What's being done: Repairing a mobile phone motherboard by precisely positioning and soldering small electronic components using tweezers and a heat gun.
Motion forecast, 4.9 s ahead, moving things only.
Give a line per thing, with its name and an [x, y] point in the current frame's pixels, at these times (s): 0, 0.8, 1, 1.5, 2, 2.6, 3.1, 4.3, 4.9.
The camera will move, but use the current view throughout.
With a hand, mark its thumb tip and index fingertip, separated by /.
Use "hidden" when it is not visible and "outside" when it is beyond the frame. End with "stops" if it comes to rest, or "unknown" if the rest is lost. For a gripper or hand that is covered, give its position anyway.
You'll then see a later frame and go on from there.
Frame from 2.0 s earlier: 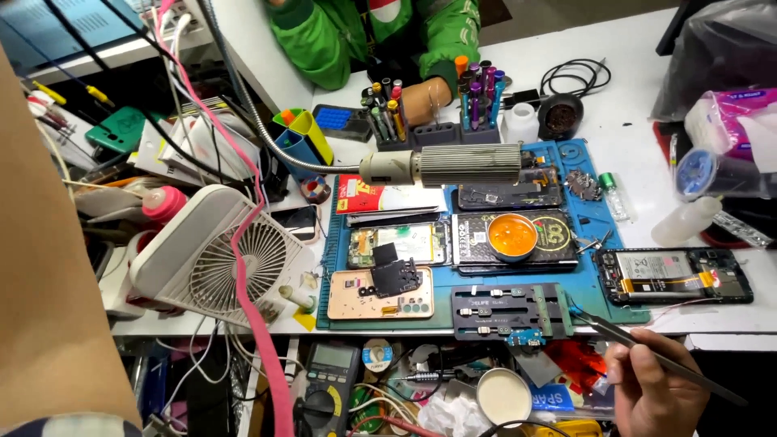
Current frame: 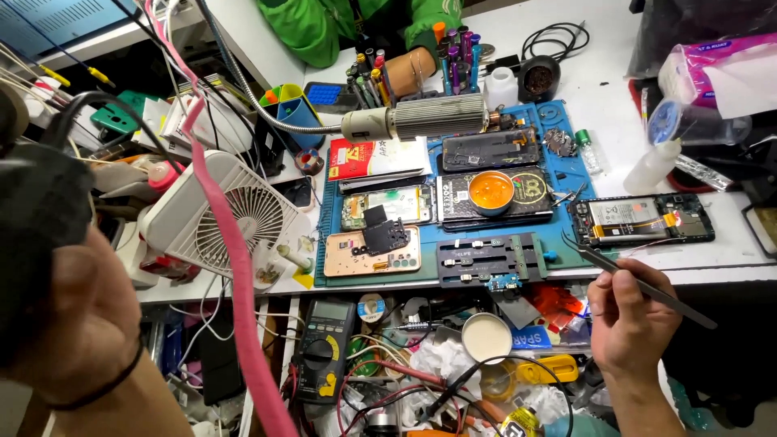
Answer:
black heat gun: [30, 225] [367, 249] [366, 251] [351, 256] [341, 210] [323, 119] [334, 142] [354, 184] [477, 258]
curved metal tweezers: [640, 286] [540, 296] [436, 300] [421, 303] [636, 292] [581, 320] [577, 338] [608, 313] [614, 310]
left hand: [71, 251]/outside [375, 214]/[383, 223] [378, 222]/[384, 228] [380, 282]/[366, 231] [381, 228]/[358, 198] [358, 123]/[313, 94] [358, 152]/[330, 112] [368, 205]/[346, 140] [495, 288]/[477, 220]
right hand: [619, 273]/[618, 263] [492, 303]/[512, 285] [400, 336]/[415, 268] [392, 325]/[411, 281] [668, 276]/[604, 280] [562, 315]/[560, 319] [563, 353]/[552, 314] [610, 339]/[609, 278] [615, 336]/[615, 278]

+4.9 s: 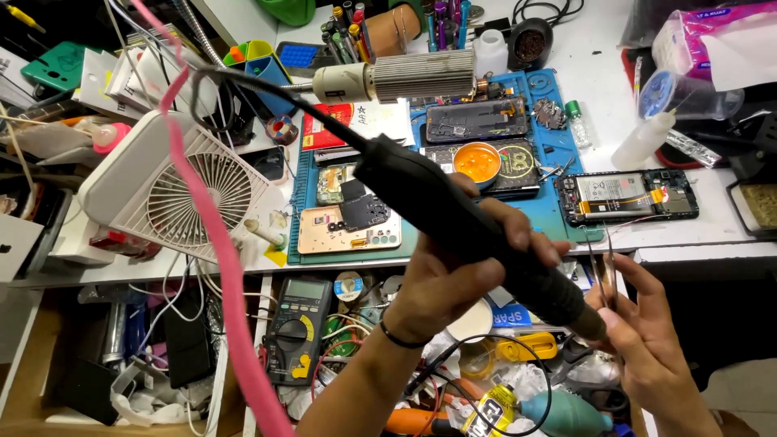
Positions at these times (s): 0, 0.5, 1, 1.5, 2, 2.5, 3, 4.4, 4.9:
black heat gun: [474, 233] [443, 293] [401, 230] [436, 191] [441, 192] [444, 197] [451, 193] stops
curved metal tweezers: [606, 289] [583, 288] [563, 287] [553, 286] [554, 300] [558, 278] [555, 283] stops
left hand: [493, 267]/[475, 189] [483, 317]/[482, 281] [464, 253]/[464, 236] [501, 220]/[500, 218] [502, 222]/[498, 217] [504, 226]/[500, 219] [509, 222]/[504, 217] stops
right hand: [605, 316]/[609, 256] outside [553, 291]/[546, 283] [550, 300]/[542, 274] [548, 309]/[537, 288] [558, 280]/[554, 271] [546, 284]/[547, 275] [544, 287]/[544, 282] [545, 285]/[544, 280]

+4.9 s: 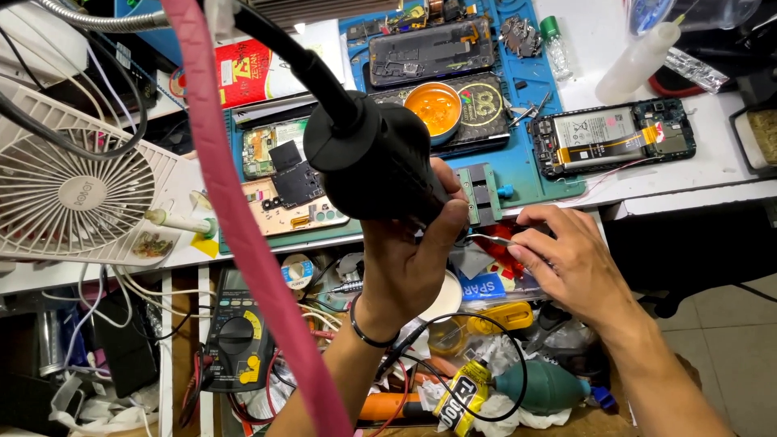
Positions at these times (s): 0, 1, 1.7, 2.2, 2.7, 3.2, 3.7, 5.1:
black heat gun: [379, 163] [391, 163] [392, 158] [391, 160] [389, 157] [392, 159] [397, 160] [390, 161]
curved metal tweezers: [523, 249] [523, 250] [524, 250] [524, 250] [523, 250] [524, 250] [524, 251] [512, 264]
right hand: [516, 252]/[515, 246] [515, 252]/[517, 247] [516, 252]/[516, 248] [514, 253]/[515, 248] [515, 255]/[514, 249] [514, 254]/[514, 248] [513, 255]/[514, 250] [511, 274]/[501, 257]

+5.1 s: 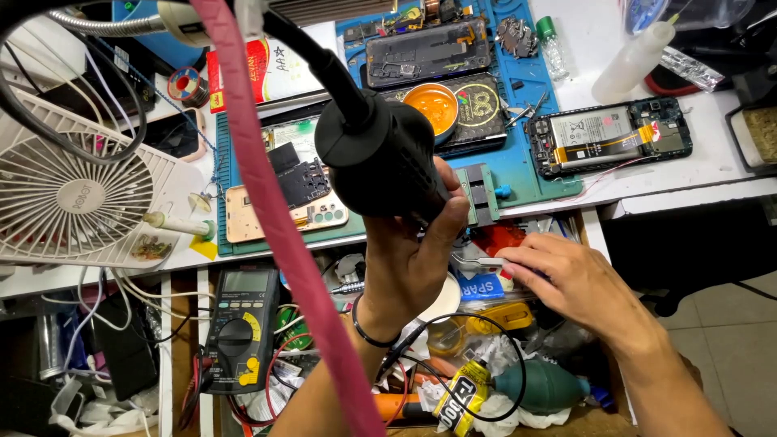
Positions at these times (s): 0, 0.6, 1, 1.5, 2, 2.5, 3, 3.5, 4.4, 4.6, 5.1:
curved metal tweezers: [510, 263] [516, 253] stops
right hand: [508, 273]/[499, 257] [515, 263]/[508, 246] [515, 259]/[506, 242] stops

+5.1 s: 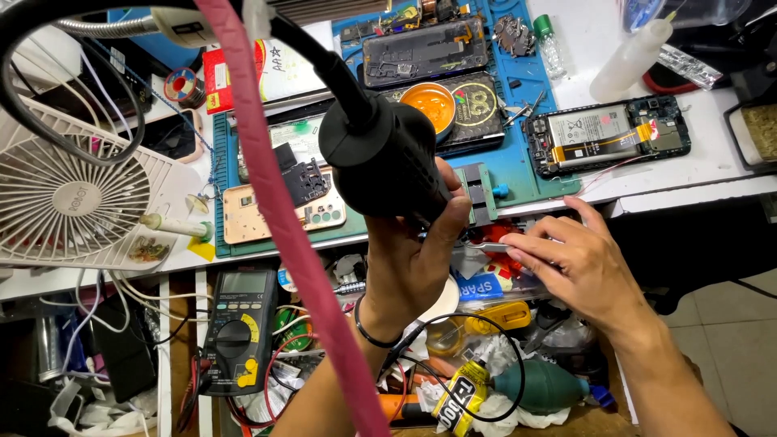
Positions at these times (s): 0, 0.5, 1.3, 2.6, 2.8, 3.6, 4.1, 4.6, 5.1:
left hand: [462, 201]/[446, 176] [464, 200]/[447, 178] [461, 201]/[442, 173] [465, 200]/[450, 178] [463, 201]/[445, 174] [459, 201]/[429, 164] [460, 198]/[443, 173] stops

